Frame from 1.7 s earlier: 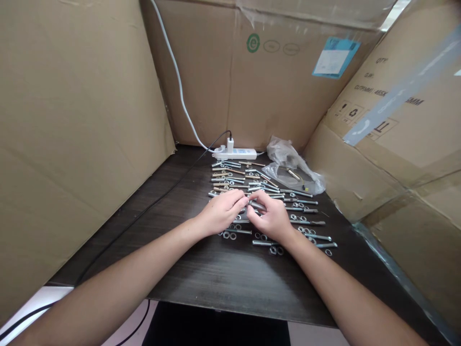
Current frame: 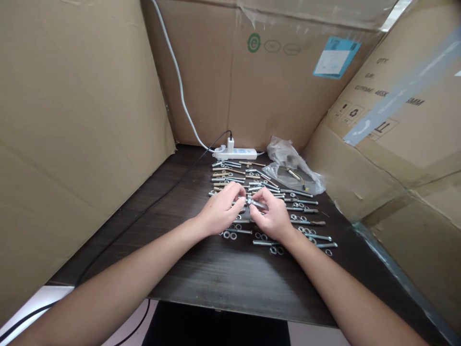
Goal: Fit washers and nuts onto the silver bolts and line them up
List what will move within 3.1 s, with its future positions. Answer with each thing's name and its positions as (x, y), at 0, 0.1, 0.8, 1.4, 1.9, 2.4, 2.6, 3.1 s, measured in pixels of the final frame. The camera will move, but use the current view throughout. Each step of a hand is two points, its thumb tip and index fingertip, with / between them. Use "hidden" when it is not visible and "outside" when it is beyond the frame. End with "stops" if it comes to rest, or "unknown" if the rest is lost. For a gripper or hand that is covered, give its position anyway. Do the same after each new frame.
silver bolt: (256, 203) (256, 204) (256, 205) (255, 204) (252, 205) (249, 197) (249, 196) hidden
left hand: (244, 199)/(245, 201) (248, 198)/(244, 207) (248, 203)/(248, 204) (250, 206)/(250, 205) (250, 210)/(253, 207) (243, 202)/(245, 198) (244, 200)/(244, 196) (238, 200)/(241, 200)
right hand: (251, 208)/(255, 205) (251, 208)/(255, 205) (250, 209)/(252, 207) (253, 207)/(256, 205) (257, 205)/(261, 211) (253, 203)/(251, 201) (257, 201)/(251, 198) (290, 176)/(289, 176)

